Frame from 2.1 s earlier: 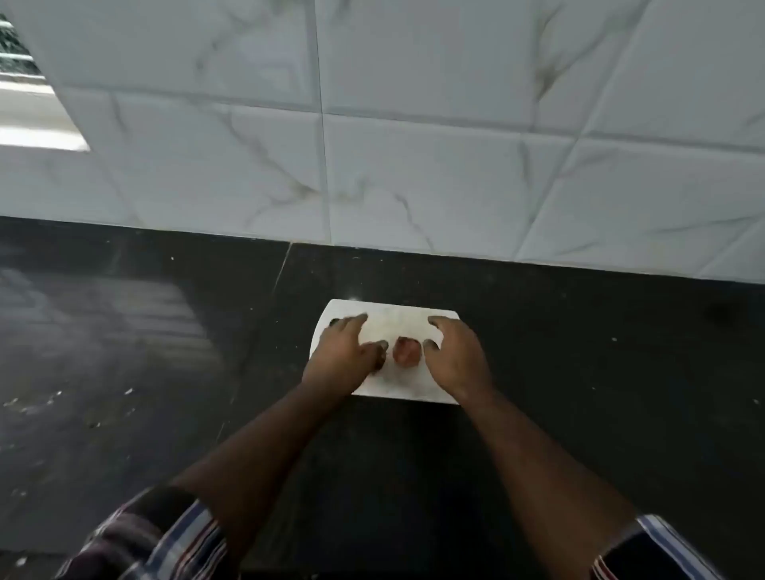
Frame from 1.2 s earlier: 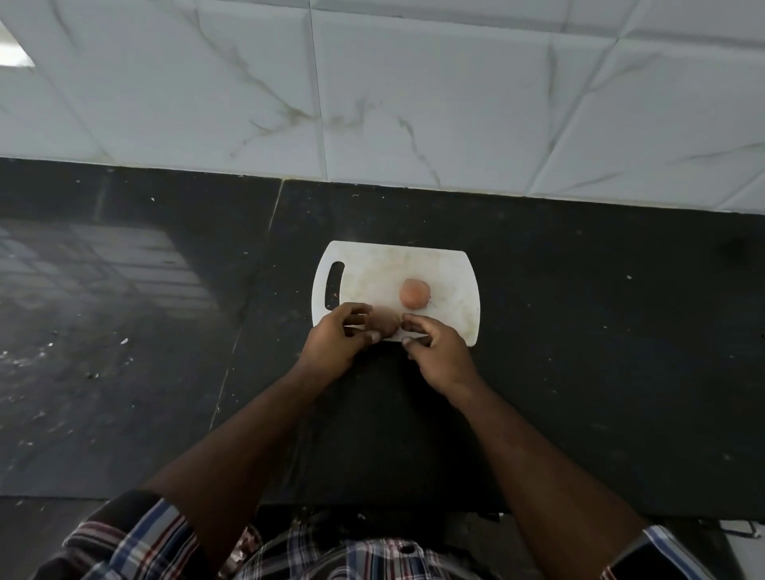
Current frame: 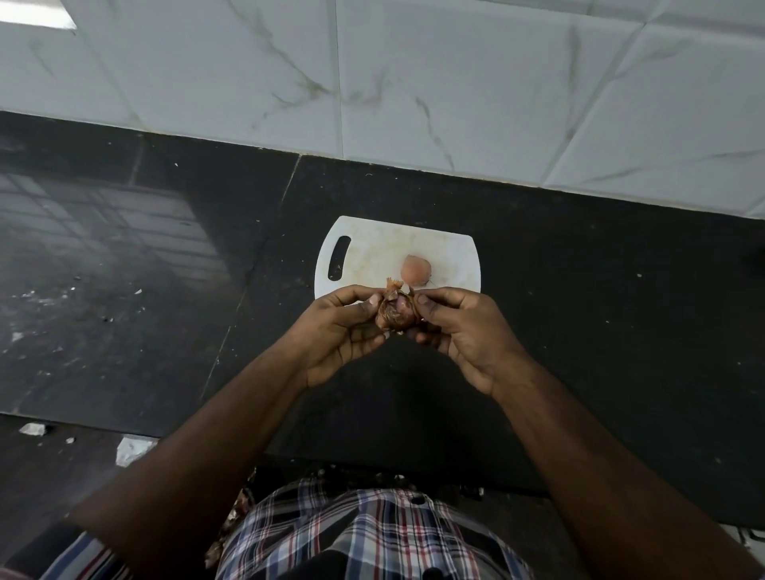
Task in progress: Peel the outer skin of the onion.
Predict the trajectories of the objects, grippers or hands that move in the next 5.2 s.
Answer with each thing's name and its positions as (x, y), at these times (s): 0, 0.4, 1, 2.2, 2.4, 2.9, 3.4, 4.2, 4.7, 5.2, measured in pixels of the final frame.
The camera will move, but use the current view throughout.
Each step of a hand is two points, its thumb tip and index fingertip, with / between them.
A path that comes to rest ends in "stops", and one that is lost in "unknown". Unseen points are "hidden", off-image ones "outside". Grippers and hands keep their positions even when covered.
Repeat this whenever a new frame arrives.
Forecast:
small red onion: (398, 310) (402, 321) (394, 322) (396, 326) (398, 324) (399, 323) (403, 319) (411, 310) (410, 299) (406, 286)
left hand: (380, 303)/(387, 301) (393, 313)/(394, 299) (381, 321)/(387, 304) (375, 313)/(378, 309) (377, 313)/(380, 308) (381, 313)/(382, 309) (384, 312)/(382, 306) (379, 308)/(385, 297) (389, 320)/(394, 290) (396, 307)/(392, 283)
right hand: (414, 301)/(408, 297) (417, 316)/(408, 298) (402, 314)/(401, 300) (400, 324)/(404, 293) (402, 324)/(405, 292) (414, 324)/(411, 290) (420, 320)/(415, 289) (429, 305)/(417, 281) (429, 300)/(414, 283) (414, 300)/(404, 289)

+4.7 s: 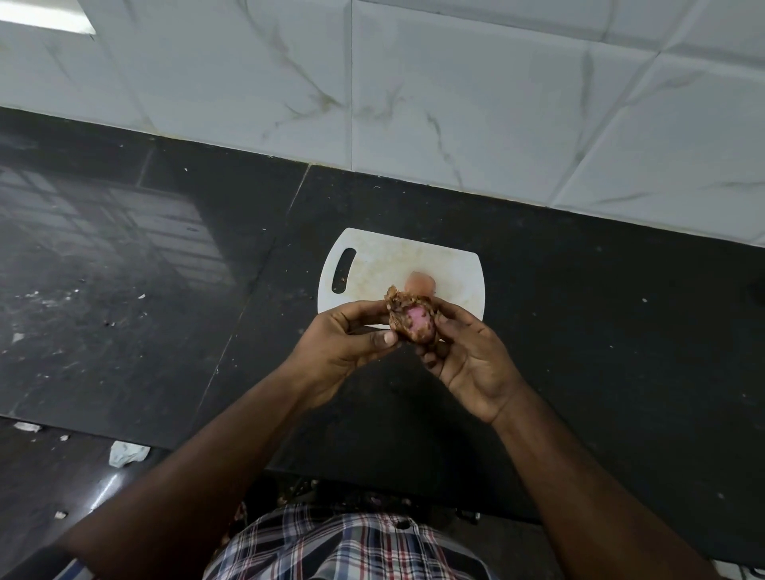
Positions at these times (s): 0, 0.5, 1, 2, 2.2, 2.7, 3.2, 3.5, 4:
small red onion: (415, 321) (411, 307) (409, 311) (430, 330) (432, 331) (406, 338) (384, 329) (389, 338) (382, 334)
left hand: (392, 341)/(398, 309) (400, 327)/(397, 302) (387, 325)/(389, 312) (383, 334)/(388, 330) (386, 348)/(391, 336) (385, 332)/(385, 333) (378, 334)/(384, 331) (381, 347)/(384, 337) (366, 336)/(367, 334)
right hand: (434, 322)/(419, 302) (419, 321)/(409, 310) (425, 319)/(405, 313) (458, 329)/(413, 327) (458, 335)/(420, 331) (402, 357)/(406, 316) (390, 336)/(398, 321) (393, 335)/(392, 326) (409, 335)/(404, 322)

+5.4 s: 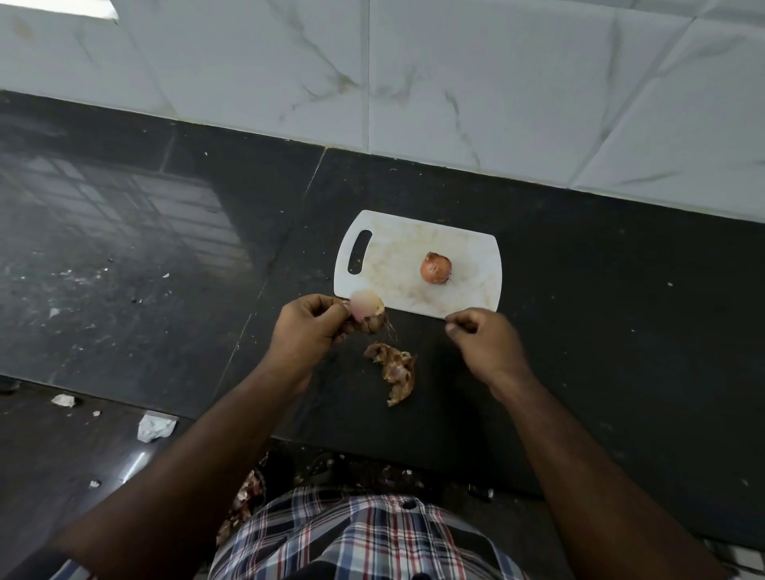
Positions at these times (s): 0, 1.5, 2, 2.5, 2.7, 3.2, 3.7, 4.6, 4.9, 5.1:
small red onion: (366, 309) (397, 314) (404, 311) (404, 333) (403, 335) (407, 336) (400, 320) (377, 301) (391, 292) (392, 296)
left hand: (344, 309)/(349, 312) (378, 305)/(380, 314) (394, 315)/(386, 310) (391, 326)/(398, 316) (391, 327)/(397, 317) (396, 334)/(403, 321) (379, 313)/(384, 305) (354, 296)/(358, 292) (369, 296)/(372, 298) (368, 298)/(372, 301)
right hand: (447, 323)/(446, 315) (403, 323)/(400, 304) (402, 318)/(408, 295) (407, 318)/(406, 312) (412, 319)/(407, 314) (410, 321)/(406, 313) (419, 328)/(415, 305) (419, 339)/(417, 312) (390, 326)/(397, 273) (392, 319)/(402, 260)

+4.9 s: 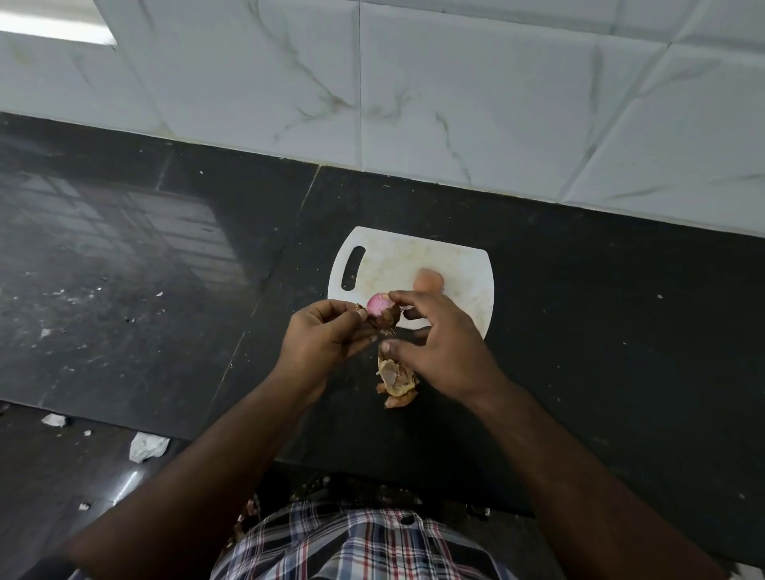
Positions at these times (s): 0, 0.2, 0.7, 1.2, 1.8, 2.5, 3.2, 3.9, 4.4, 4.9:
small red onion: (382, 310) (384, 313) (388, 322) (387, 321) (387, 326) (394, 322) (394, 322) (387, 331) (383, 336) (378, 333)
left hand: (361, 314)/(365, 316) (361, 316)/(364, 318) (363, 316)/(365, 320) (362, 315)/(365, 323) (363, 317)/(368, 327) (374, 319)/(371, 323) (388, 338)/(386, 310) (378, 343)/(379, 320) (384, 355)/(377, 326) (376, 352)/(371, 323)
right hand: (382, 344)/(388, 290) (384, 337)/(393, 278) (380, 339)/(392, 302) (384, 344)/(395, 304) (384, 343)/(400, 321) (386, 337)/(399, 302) (395, 333)/(397, 301) (400, 328)/(398, 311) (391, 336)/(392, 304) (399, 323)/(399, 303)

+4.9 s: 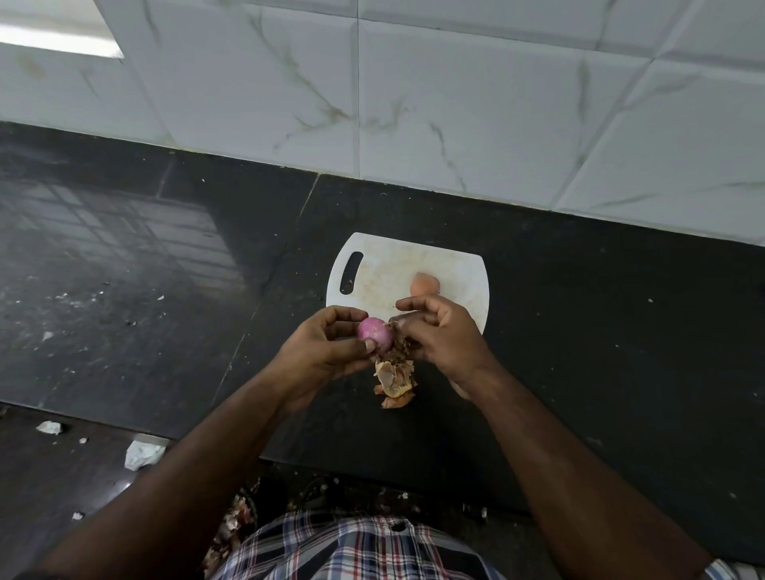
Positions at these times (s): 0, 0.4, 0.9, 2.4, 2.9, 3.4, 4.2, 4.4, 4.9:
small red onion: (375, 334) (371, 338) (373, 348) (357, 349) (357, 346) (365, 347) (351, 349) (351, 350) (363, 349)
left hand: (373, 351)/(369, 324) (379, 352)/(373, 326) (371, 350)/(377, 334) (367, 359)/(367, 339) (369, 366)/(369, 324) (377, 365)/(376, 317) (365, 362)/(363, 333) (365, 366)/(364, 333) (371, 367)/(380, 338)
right hand: (396, 324)/(395, 305) (391, 335)/(389, 306) (394, 334)/(387, 310) (390, 342)/(389, 334) (384, 334)/(384, 312) (382, 341)/(381, 357) (398, 324)/(394, 324) (390, 368)/(386, 331) (381, 343)/(387, 346)

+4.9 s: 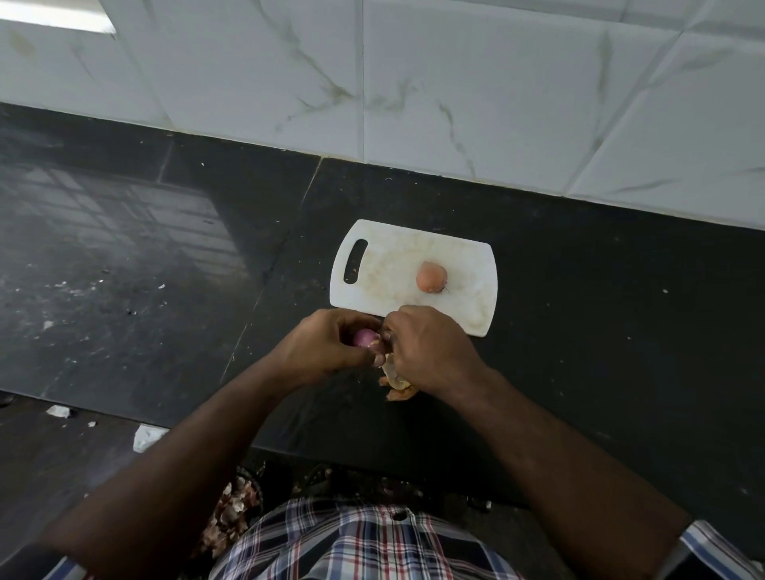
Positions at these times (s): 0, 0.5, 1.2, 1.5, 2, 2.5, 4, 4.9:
small red onion: (368, 342) (367, 346) (369, 327) (376, 321) (369, 323) (377, 321) (348, 334) (348, 337)
left hand: (377, 360)/(385, 330) (377, 351)/(387, 330) (368, 314)/(374, 322) (363, 307)/(381, 326) (368, 316)/(379, 314) (370, 319)/(380, 307) (350, 296)/(369, 322) (353, 326)/(384, 322)
right hand: (386, 335)/(392, 338) (391, 348)/(370, 323) (384, 330)/(386, 314) (375, 334)/(381, 298) (390, 321)/(384, 313) (394, 316)/(392, 308) (402, 345)/(394, 344) (374, 349)/(357, 324)

